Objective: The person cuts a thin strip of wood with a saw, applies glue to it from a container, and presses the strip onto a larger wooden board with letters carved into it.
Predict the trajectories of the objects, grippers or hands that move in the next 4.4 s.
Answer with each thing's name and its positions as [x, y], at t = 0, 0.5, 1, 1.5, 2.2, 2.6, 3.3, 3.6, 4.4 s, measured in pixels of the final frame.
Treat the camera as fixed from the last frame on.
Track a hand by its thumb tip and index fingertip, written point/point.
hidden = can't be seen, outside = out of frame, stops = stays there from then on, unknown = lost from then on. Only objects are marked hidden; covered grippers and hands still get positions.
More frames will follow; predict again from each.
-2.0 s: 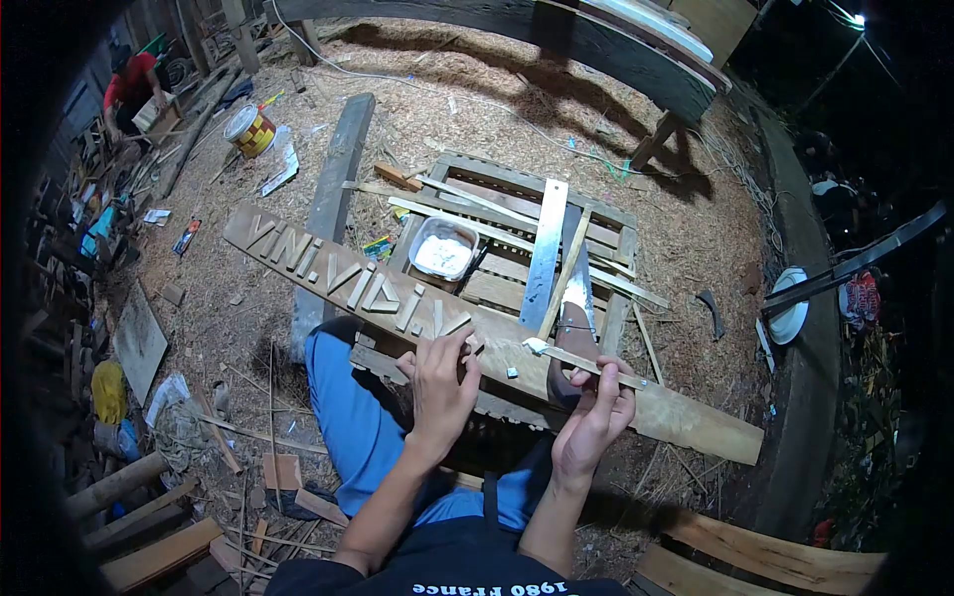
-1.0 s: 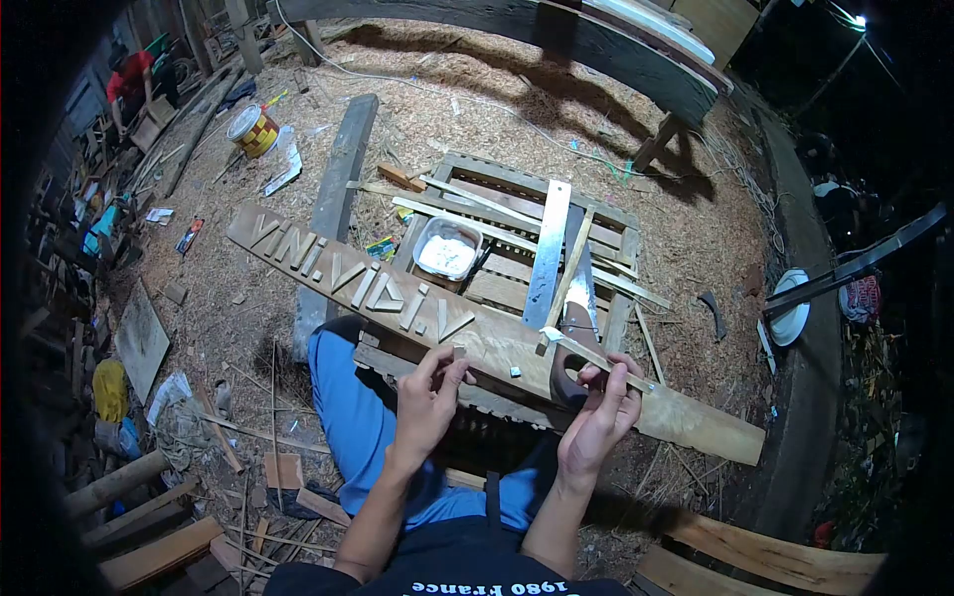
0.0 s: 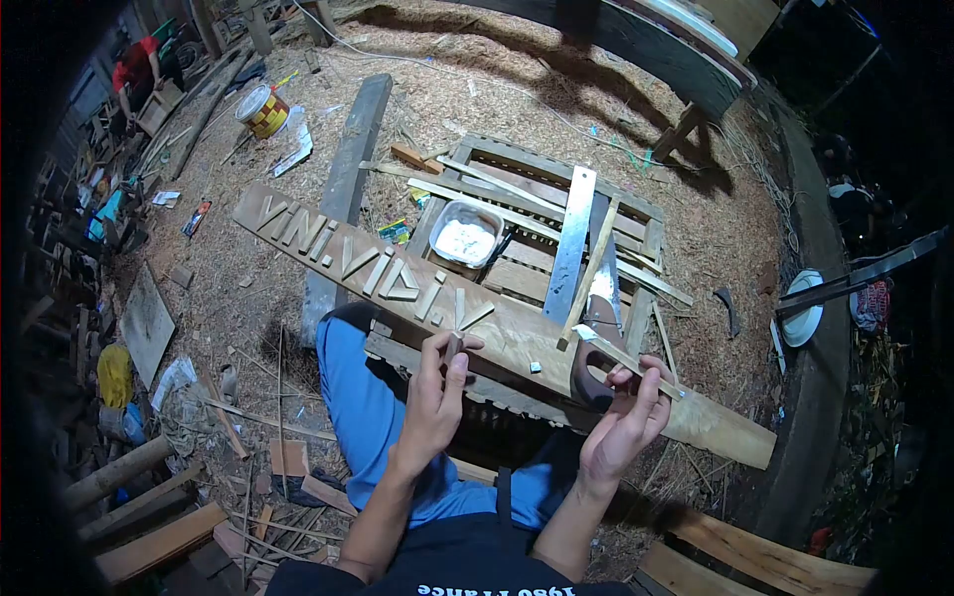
short wooden strip: [455, 347] [475, 354] [484, 344] [506, 370] [536, 368] [552, 376] [560, 389] [558, 384] [554, 391]
wooden glue applicator stick: [628, 361] [627, 361] [619, 361] [614, 364] [616, 370] [613, 393] stops
left hand: [467, 355]/[455, 338] [473, 356]/[472, 341] [484, 360]/[477, 315] [511, 349]/[509, 334] [544, 387]/[540, 331] [562, 412]/[560, 340] [558, 431]/[560, 352] [560, 421]/[557, 346] [552, 425]/[556, 354]
right hand: [657, 370]/[642, 356] [655, 368]/[640, 353] [650, 367]/[633, 356] [641, 367]/[624, 358] [652, 368]/[637, 359] [648, 381]/[634, 377] stops

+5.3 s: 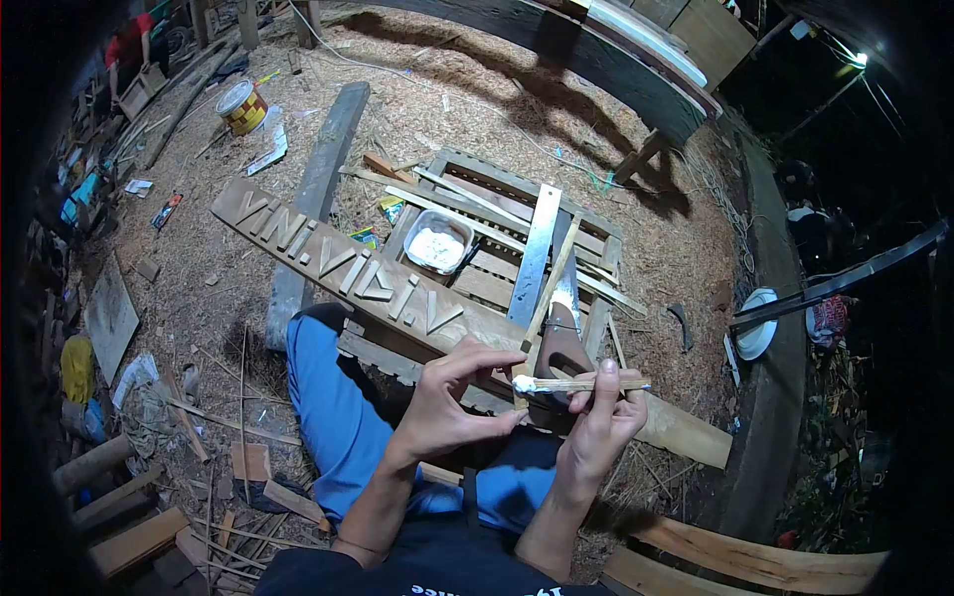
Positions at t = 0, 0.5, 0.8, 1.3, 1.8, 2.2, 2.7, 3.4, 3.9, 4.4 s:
short wooden strip: [520, 386] [511, 378] [434, 319] [388, 267] [376, 262] [393, 267] [407, 270] [413, 270] [467, 315] [492, 352]
wooden glue applicator stick: [581, 384] [601, 387] [536, 331] [451, 247] [437, 244] [471, 231] [452, 241] [505, 235] [536, 328] [565, 369]
left hand: [517, 415]/[521, 352] [506, 405]/[509, 345] [441, 339]/[422, 283] [390, 291]/[376, 242] [389, 276]/[375, 231] [399, 288]/[381, 241] [416, 291]/[396, 244] [421, 292]/[399, 245] [474, 347]/[459, 284] [501, 384]/[486, 319]
right hand: [607, 357]/[599, 375] [641, 375]/[620, 389] [549, 332]/[540, 323] [450, 255]/[449, 238] [435, 246]/[435, 236] [479, 220]/[473, 225] [465, 249]/[461, 236] [524, 235]/[515, 227] [561, 351]/[559, 333] [590, 395]/[585, 375]

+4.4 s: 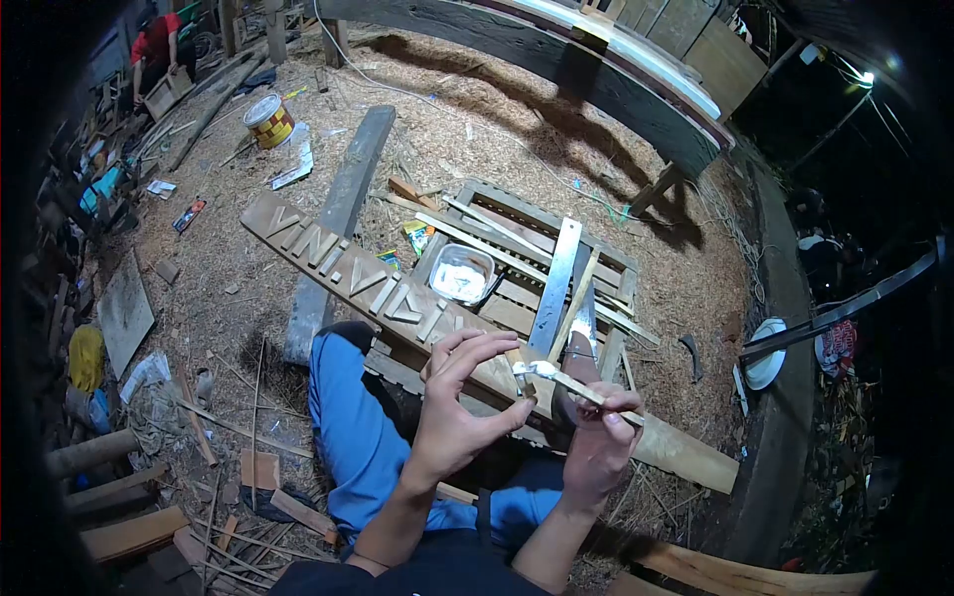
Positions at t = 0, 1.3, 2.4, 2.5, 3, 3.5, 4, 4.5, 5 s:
wooden glue applicator stick: [586, 392] [577, 396] [572, 384] [564, 386] [558, 368] [540, 354] [544, 349] [574, 340] [578, 362]
right hand: [608, 416]/[604, 397] [592, 415]/[595, 402] [593, 409]/[590, 384] [584, 408]/[582, 384] [568, 399]/[573, 378] [552, 384]/[557, 368] [545, 382]/[550, 368] [572, 381]/[572, 359] [569, 375]/[575, 354]

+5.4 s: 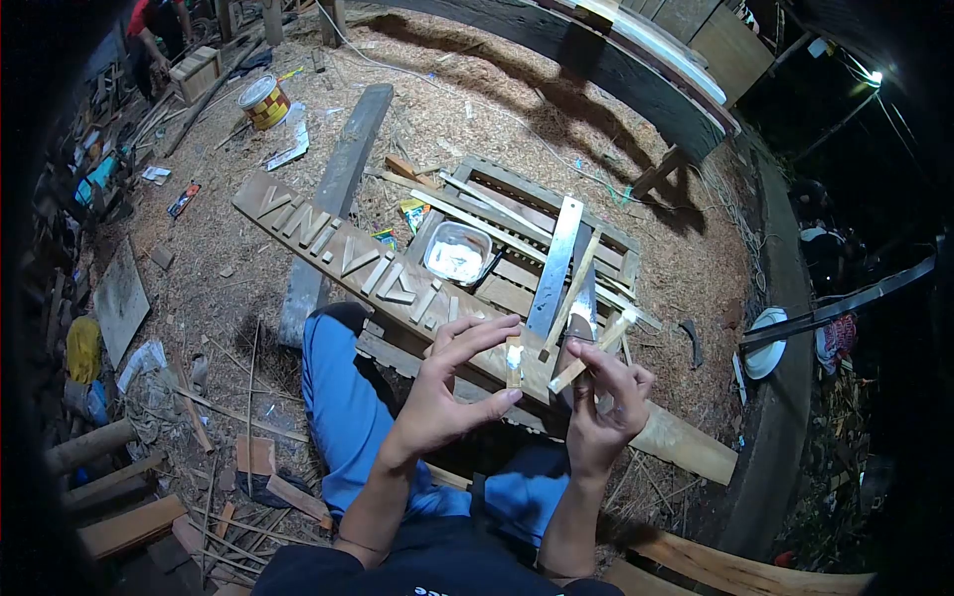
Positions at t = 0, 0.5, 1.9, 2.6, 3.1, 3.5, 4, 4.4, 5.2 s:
wooden glue applicator stick: [593, 352] [571, 361] [561, 358] [565, 354] [565, 361] [569, 354] [564, 357] [566, 353] [557, 352]
left hand: [515, 397]/[515, 329] [515, 400]/[517, 328] [510, 397]/[520, 336] [513, 400]/[528, 342] [508, 405]/[522, 343] [512, 409]/[526, 345] [510, 411]/[523, 340] [511, 411]/[521, 340] [512, 411]/[519, 333]
right hand: [571, 364]/[579, 347] [579, 363]/[563, 349] [564, 362]/[553, 346] [568, 358]/[557, 340] [564, 364]/[555, 348] [567, 355]/[560, 341] [560, 359]/[553, 342] [557, 354]/[555, 338] [549, 356]/[550, 339]

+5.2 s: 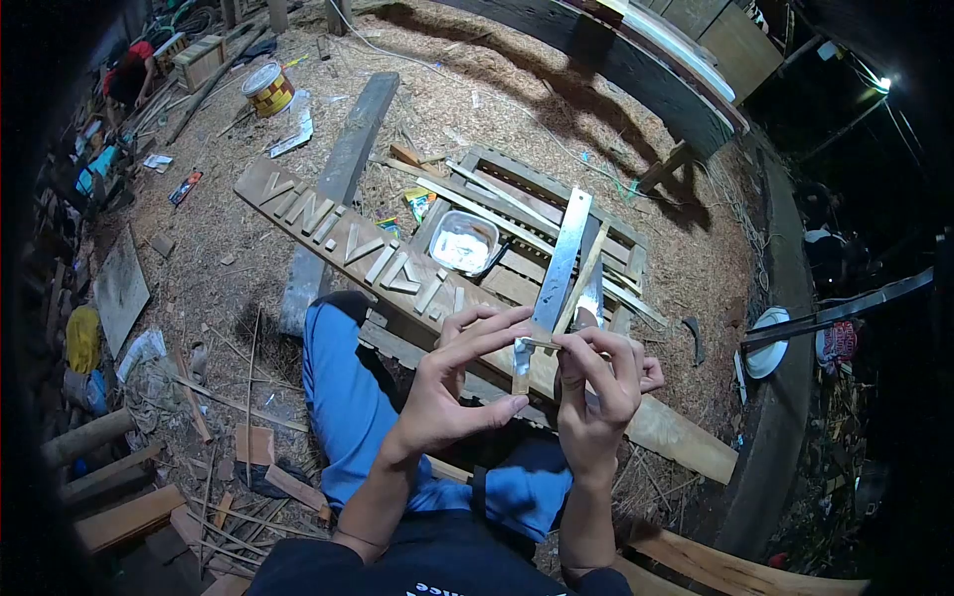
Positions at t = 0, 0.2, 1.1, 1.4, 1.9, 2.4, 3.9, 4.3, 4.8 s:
wooden glue applicator stick: [566, 347] [561, 348] [557, 354] [549, 369] [549, 373] [549, 376] [559, 360] stops
left hand: [520, 406]/[528, 326] [520, 406]/[527, 324] [514, 393]/[515, 322] [509, 392]/[509, 319] [508, 396]/[508, 321] [506, 398]/[510, 324] stops
right hand: [559, 350]/[561, 333] [552, 354]/[556, 335] [554, 360]/[555, 343] [547, 371]/[545, 357] [551, 375]/[551, 358] [554, 379]/[548, 360] [560, 364]/[554, 346] stops

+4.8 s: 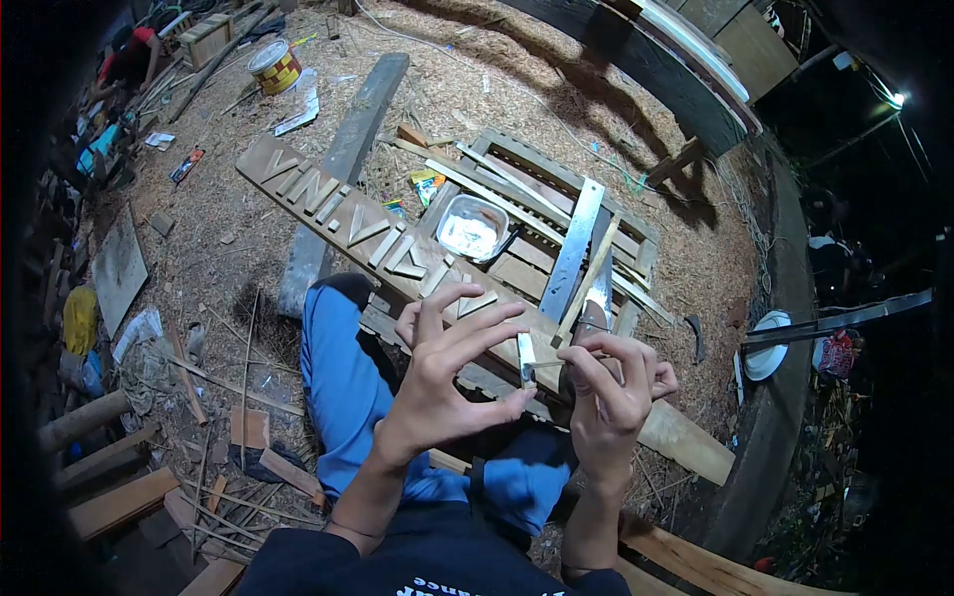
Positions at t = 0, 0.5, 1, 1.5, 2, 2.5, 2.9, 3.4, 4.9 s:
short wooden strip: [526, 359] [522, 358] [523, 359] [523, 359] [513, 345] [503, 338] [506, 343] [502, 339] [524, 342]
wooden glue applicator stick: [572, 361] [566, 364] [564, 376] [582, 355] [553, 333] [531, 331] [529, 334] [526, 353] [559, 334]
left hand: [518, 393]/[525, 324] [517, 393]/[519, 323] [516, 396]/[518, 323] [518, 400]/[528, 322] [508, 389]/[526, 308] [499, 378]/[515, 296] [508, 389]/[518, 299] [512, 388]/[513, 297] [525, 378]/[524, 306]
right hand: [575, 365]/[568, 349] [569, 366]/[561, 349] [566, 377]/[561, 360] [578, 362]/[580, 345] [553, 348]/[556, 324] [533, 349]/[537, 323] [521, 358]/[532, 329] [528, 367]/[529, 346] [569, 352]/[559, 321]

